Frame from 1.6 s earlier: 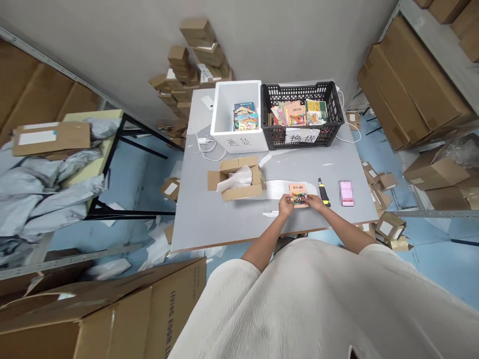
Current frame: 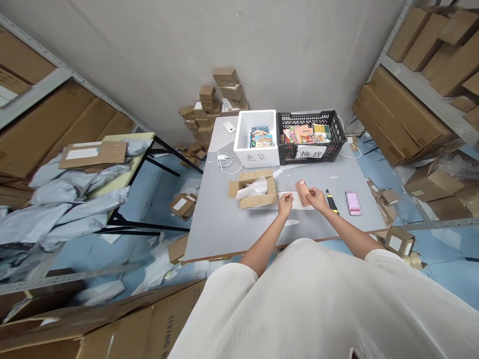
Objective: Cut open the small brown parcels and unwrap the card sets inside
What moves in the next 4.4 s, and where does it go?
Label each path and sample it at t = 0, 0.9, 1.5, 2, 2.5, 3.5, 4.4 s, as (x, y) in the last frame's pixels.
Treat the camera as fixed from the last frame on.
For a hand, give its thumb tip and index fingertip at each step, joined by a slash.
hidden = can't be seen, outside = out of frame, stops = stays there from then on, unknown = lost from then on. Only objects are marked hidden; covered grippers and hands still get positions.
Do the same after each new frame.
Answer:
pink card set: (302, 192) (293, 195) (278, 185) (266, 161) (260, 140) stops
left hand: (295, 194)/(295, 194) (285, 190)/(286, 195) (273, 194)/(273, 192) (261, 171)/(259, 171) (258, 165)/(256, 160) (244, 199)/(234, 188) (248, 199)/(242, 188)
right hand: (306, 195)/(304, 193) (301, 201)/(300, 200) (283, 194)/(287, 192) (272, 169)/(274, 168) (268, 161)/(271, 158) (278, 192)/(278, 188) (280, 188)/(278, 189)

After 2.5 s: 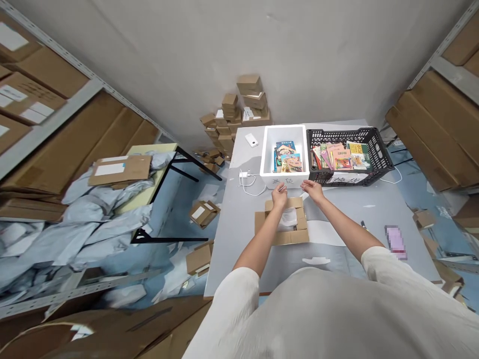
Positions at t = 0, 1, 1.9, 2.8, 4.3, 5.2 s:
opened small brown cardboard box: (285, 221) (287, 216) (288, 208) (276, 205) (232, 266) (232, 266)
white wrapping paper: (287, 217) (285, 221) (288, 217) (273, 217) hidden hidden
left hand: (288, 189)/(285, 182) (273, 229)/(262, 215) (277, 230)/(270, 215) (259, 231)/(257, 226) (163, 356)/(157, 340) outside
right hand: (300, 185)/(302, 182) (311, 223)/(310, 217) (313, 219)/(310, 218) (295, 221)/(295, 212) (191, 306)/(187, 306) outside

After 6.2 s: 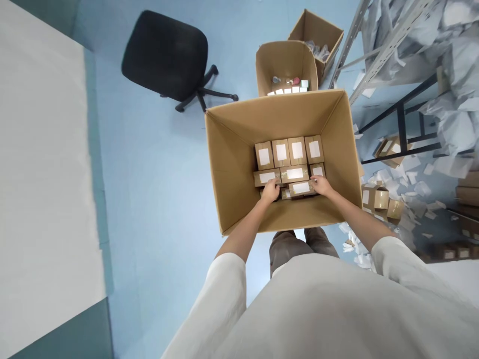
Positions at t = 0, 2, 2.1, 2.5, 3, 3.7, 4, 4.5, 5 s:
long taped brown parcel with white labels: (294, 174) (287, 152) (288, 151) (316, 154) (428, 218) (478, 307) (476, 316) (478, 325) (478, 325)
right hand: (312, 184)/(309, 180) (305, 156)/(306, 156) (307, 154)/(307, 153) (344, 164)/(347, 154) (455, 244)/(469, 232) outside (463, 332)/(465, 325) (466, 293)/(466, 282) (372, 208)/(366, 201)

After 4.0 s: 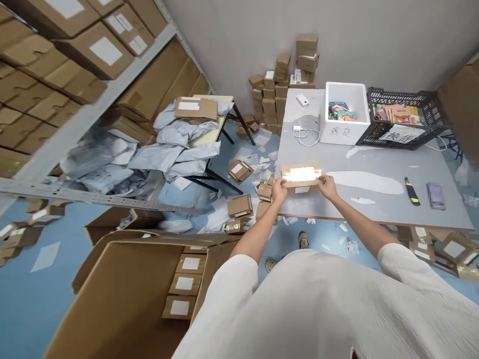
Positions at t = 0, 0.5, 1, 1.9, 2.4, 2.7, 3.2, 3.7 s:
long taped brown parcel with white labels: (302, 177) (332, 168) stops
small taped brown parcel with white labels: (228, 267) (228, 267) (228, 267) (228, 267) (226, 268) (230, 266) (221, 273) (181, 293)
left hand: (284, 187)/(286, 182) (258, 196)/(259, 190) (172, 277)/(171, 269) (204, 292)/(202, 288) (235, 273)/(232, 277) (239, 271)/(237, 273) (232, 278)/(229, 279) (196, 297)/(191, 298)
right hand: (319, 183)/(318, 178) (280, 185)/(276, 181) (188, 252)/(182, 255) (211, 261)/(211, 262) (233, 257)/(234, 256) (238, 255)/(238, 254) (230, 257)/(231, 254) (200, 270)/(202, 267)

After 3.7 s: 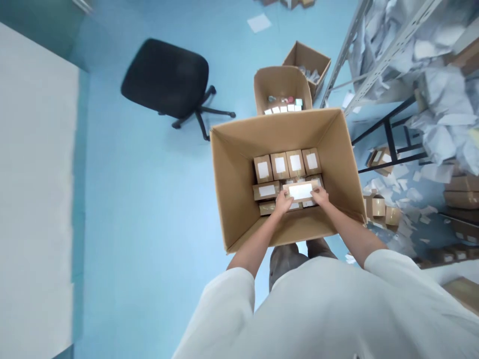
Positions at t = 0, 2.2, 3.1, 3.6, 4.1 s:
small taped brown parcel with white labels: (301, 191) outside outside stops
left hand: (292, 199)/(289, 194) (463, 290)/(473, 287) (392, 218)/(399, 216) (302, 187)/(305, 185) (295, 192)/(298, 189)
right hand: (312, 193)/(313, 192) outside (429, 242)/(422, 232) (340, 196)/(336, 192) (320, 193)/(319, 191)

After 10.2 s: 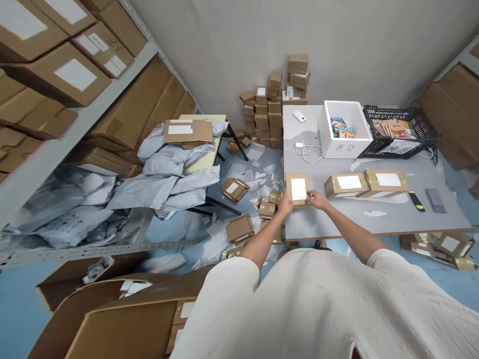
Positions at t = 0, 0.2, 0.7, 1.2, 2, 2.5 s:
small taped brown parcel with white labels: (347, 185) (347, 185) (348, 183) (346, 182) (331, 184) (321, 186)
right hand: (308, 198)/(305, 193) (317, 195)/(313, 189) (347, 190)/(343, 186) (350, 188)/(345, 183) unknown

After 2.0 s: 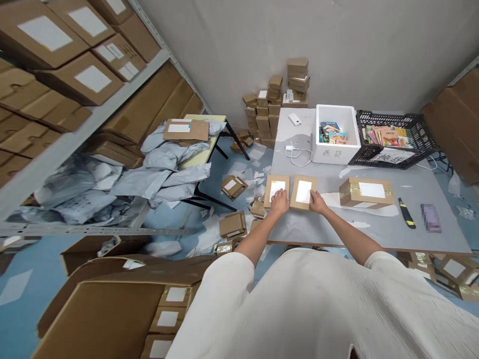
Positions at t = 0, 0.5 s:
small taped brown parcel with white labels: (311, 191) (301, 192)
left hand: (287, 200)/(288, 191) (295, 196)/(296, 186)

